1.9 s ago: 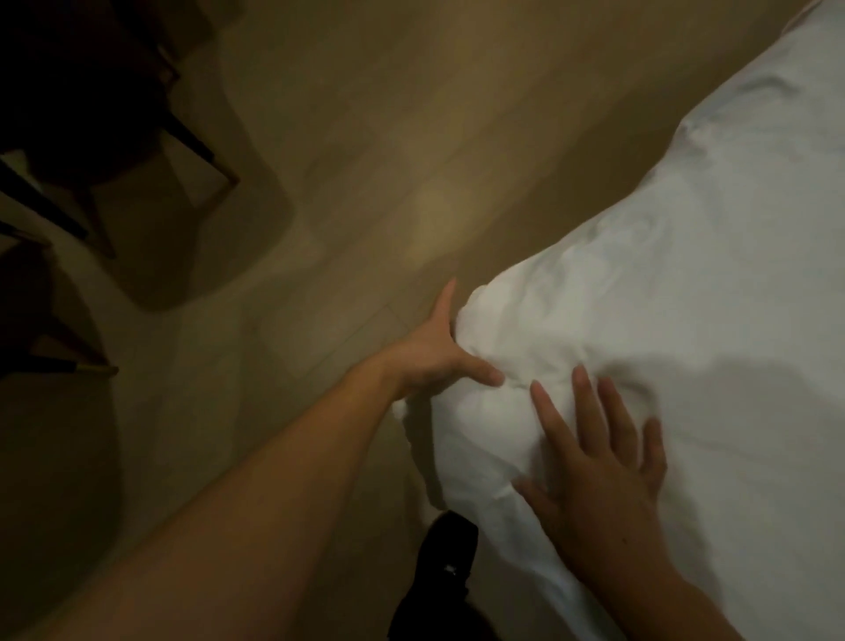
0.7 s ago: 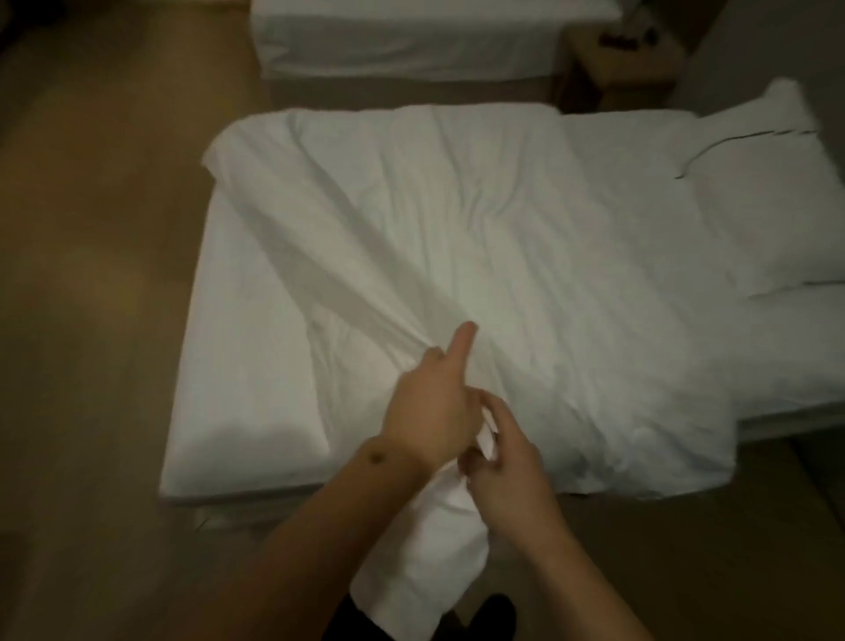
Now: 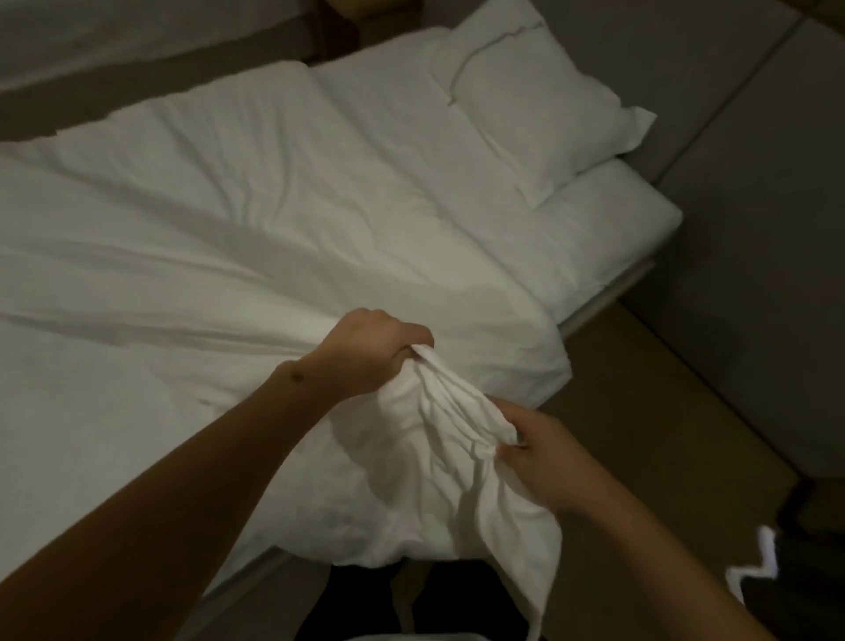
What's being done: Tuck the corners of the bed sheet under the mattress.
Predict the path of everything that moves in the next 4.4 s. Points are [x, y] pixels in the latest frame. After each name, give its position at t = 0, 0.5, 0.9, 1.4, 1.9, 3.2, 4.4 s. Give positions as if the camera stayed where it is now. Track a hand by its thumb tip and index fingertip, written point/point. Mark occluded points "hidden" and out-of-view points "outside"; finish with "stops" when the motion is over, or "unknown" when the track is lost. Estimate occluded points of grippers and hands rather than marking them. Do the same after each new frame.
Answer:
white duvet: [291, 278] [465, 201] [469, 271] [95, 189] stops
left hand: [413, 345]/[424, 353] [612, 275]/[612, 278] [555, 329]/[558, 303] [508, 327]/[495, 299] [383, 406]/[341, 387] unknown
right hand: [503, 448]/[472, 396] [667, 359]/[649, 333] [570, 349]/[579, 323] [525, 307]/[531, 270] [387, 391]/[370, 335] outside outside

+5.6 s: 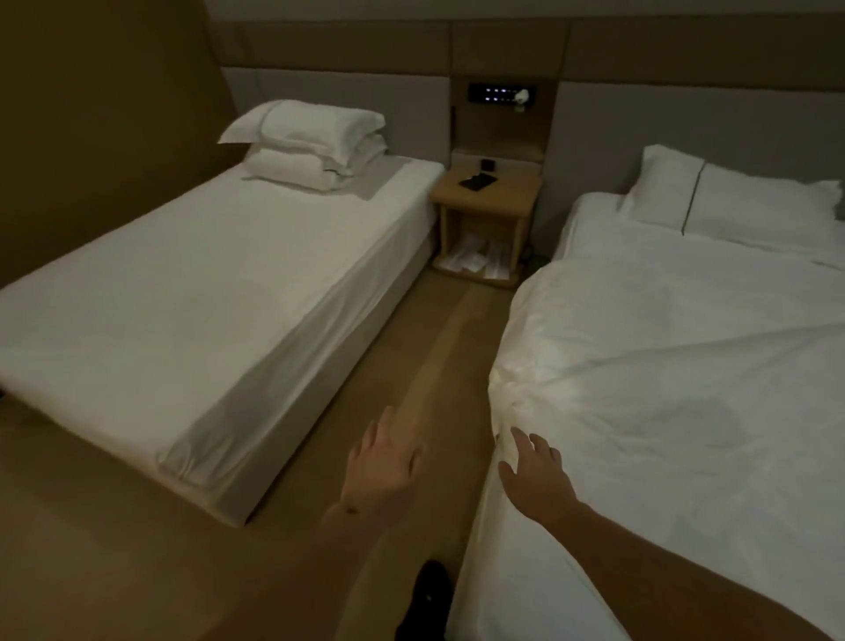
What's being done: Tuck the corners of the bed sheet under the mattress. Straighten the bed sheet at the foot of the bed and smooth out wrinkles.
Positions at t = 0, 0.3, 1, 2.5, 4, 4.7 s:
white duvet: [687, 410] [687, 410] [687, 410] [695, 365] [653, 332] [666, 345]
left hand: [420, 442]/[410, 408] [447, 355]/[446, 335] [579, 373]/[610, 369] [708, 435]/[749, 397] [522, 193]/[548, 178] [498, 204]/[523, 202]
right hand: [501, 457]/[514, 427] [514, 400]/[534, 387] [583, 458]/[616, 487] [639, 427]/[647, 428] [503, 231]/[519, 233] [459, 223]/[466, 233]

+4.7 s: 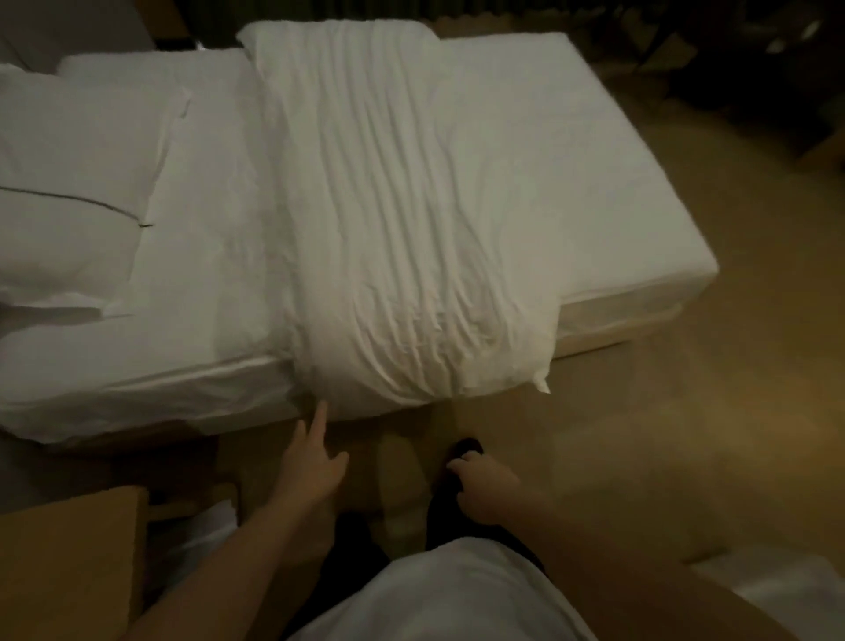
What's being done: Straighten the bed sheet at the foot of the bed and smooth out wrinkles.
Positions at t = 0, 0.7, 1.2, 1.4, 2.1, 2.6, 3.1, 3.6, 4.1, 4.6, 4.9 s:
white duvet: [403, 218] [403, 218] [434, 261] [435, 262] [443, 265] [452, 274] [458, 274] [466, 274] [477, 277] [491, 279] [495, 280]
left hand: [351, 446]/[319, 395] [548, 350]/[562, 326] [545, 327]/[555, 322] stops
right hand: [463, 490]/[453, 469] [587, 372]/[589, 368] [546, 356]/[543, 366] [539, 361]/[538, 364] [541, 371]/[535, 368] [547, 366]/[543, 370] [542, 386]/[539, 392] [528, 390]/[518, 396] [522, 408]/[519, 410] [532, 388]/[547, 387] [531, 365]/[527, 347]

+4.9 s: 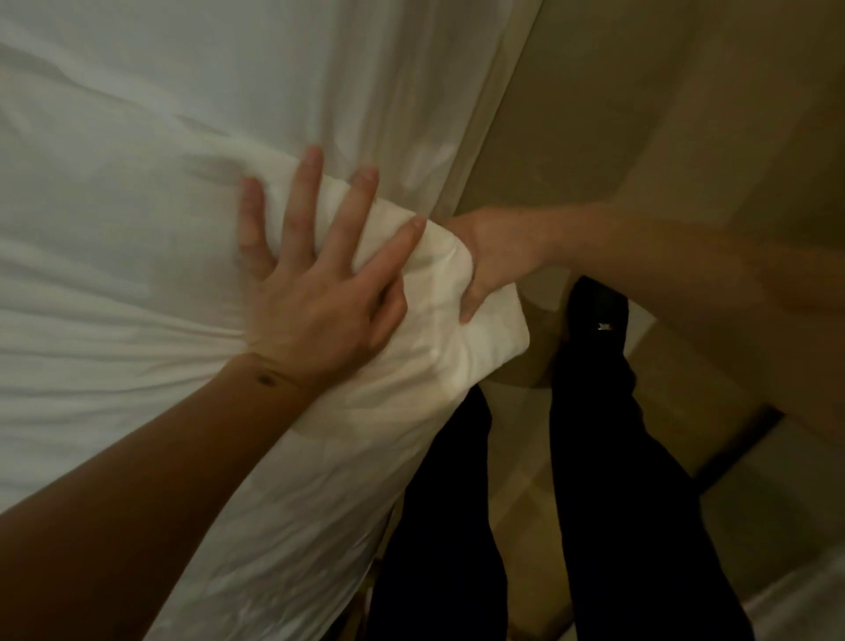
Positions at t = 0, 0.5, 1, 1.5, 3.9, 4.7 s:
white duvet: [152, 304] [174, 313] hidden hidden outside outside
left hand: [393, 261]/[405, 212] [388, 266]/[401, 221] outside unknown
right hand: [462, 319]/[422, 263] [491, 264]/[482, 255] outside/[227, 620] unknown

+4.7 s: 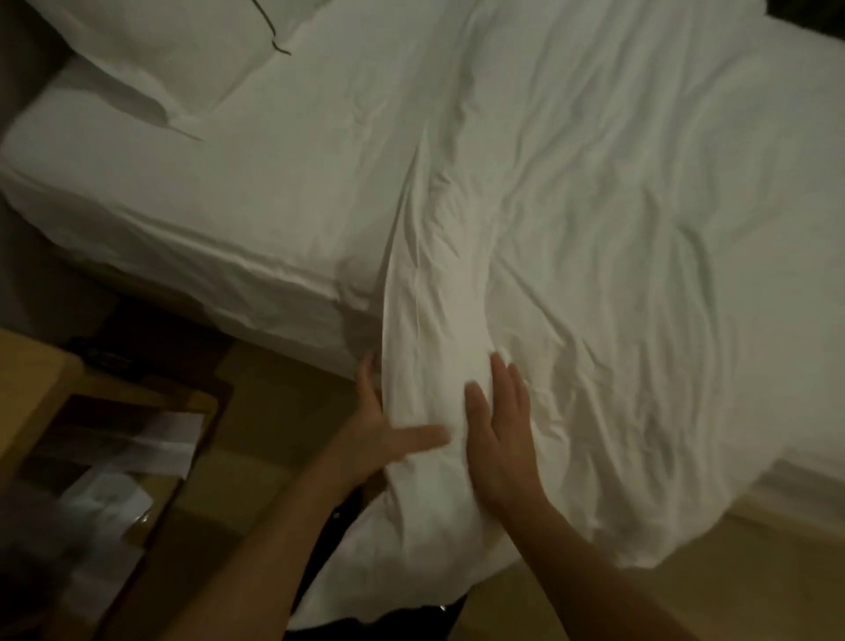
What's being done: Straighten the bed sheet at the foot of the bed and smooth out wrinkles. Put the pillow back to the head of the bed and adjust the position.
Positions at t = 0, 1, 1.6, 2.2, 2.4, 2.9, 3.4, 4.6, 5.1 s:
white duvet: [594, 264] [690, 263] outside [701, 315] [737, 316] outside outside outside outside
left hand: [458, 435]/[385, 343] [464, 459]/[417, 358] [683, 468]/[739, 395] [668, 423]/[711, 377] [678, 437]/[713, 383] [615, 469]/[616, 374] [442, 363]/[447, 141] outside outside
right hand: [472, 387]/[495, 355] [459, 577]/[491, 500] [732, 523]/[743, 494] [718, 487]/[701, 479] [723, 526]/[721, 495] outside outside outside outside

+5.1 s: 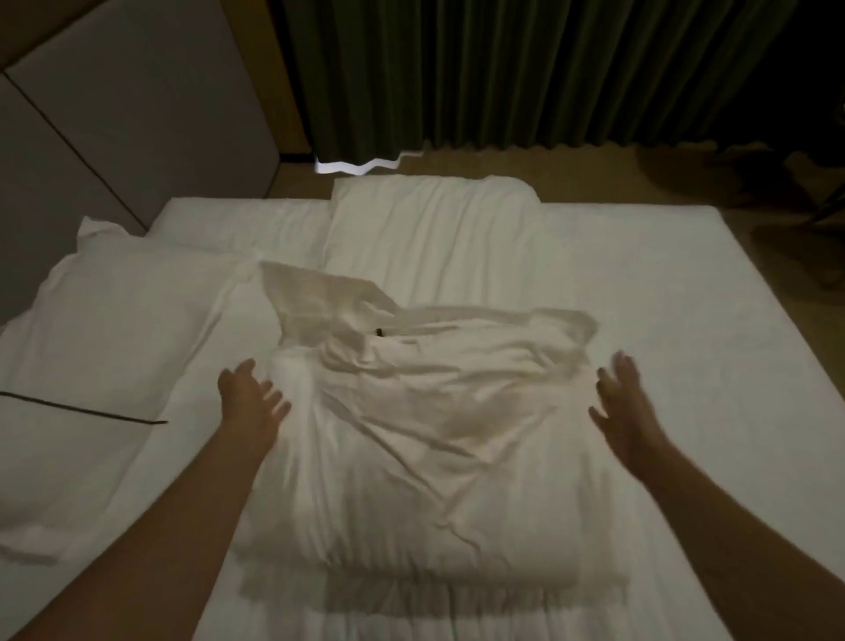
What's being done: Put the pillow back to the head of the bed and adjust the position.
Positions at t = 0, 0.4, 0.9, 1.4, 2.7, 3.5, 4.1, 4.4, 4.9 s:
white duvet: [436, 397] [443, 361] [420, 358] [418, 346] [429, 368] [419, 421] [425, 409] [437, 377] outside
left hand: [249, 363]/[253, 368] [384, 392]/[367, 350] [358, 361]/[351, 320] [329, 315]/[326, 278] [377, 376]/[371, 350] [374, 532]/[329, 501] [378, 459]/[342, 444] [368, 425]/[327, 405] outside
right hand: [613, 349]/[617, 351] [513, 408]/[523, 368] [475, 363]/[498, 346] [511, 331]/[518, 326] [499, 349]/[511, 332] [470, 538]/[505, 506] [480, 463]/[500, 460] [510, 428]/[532, 420] outside

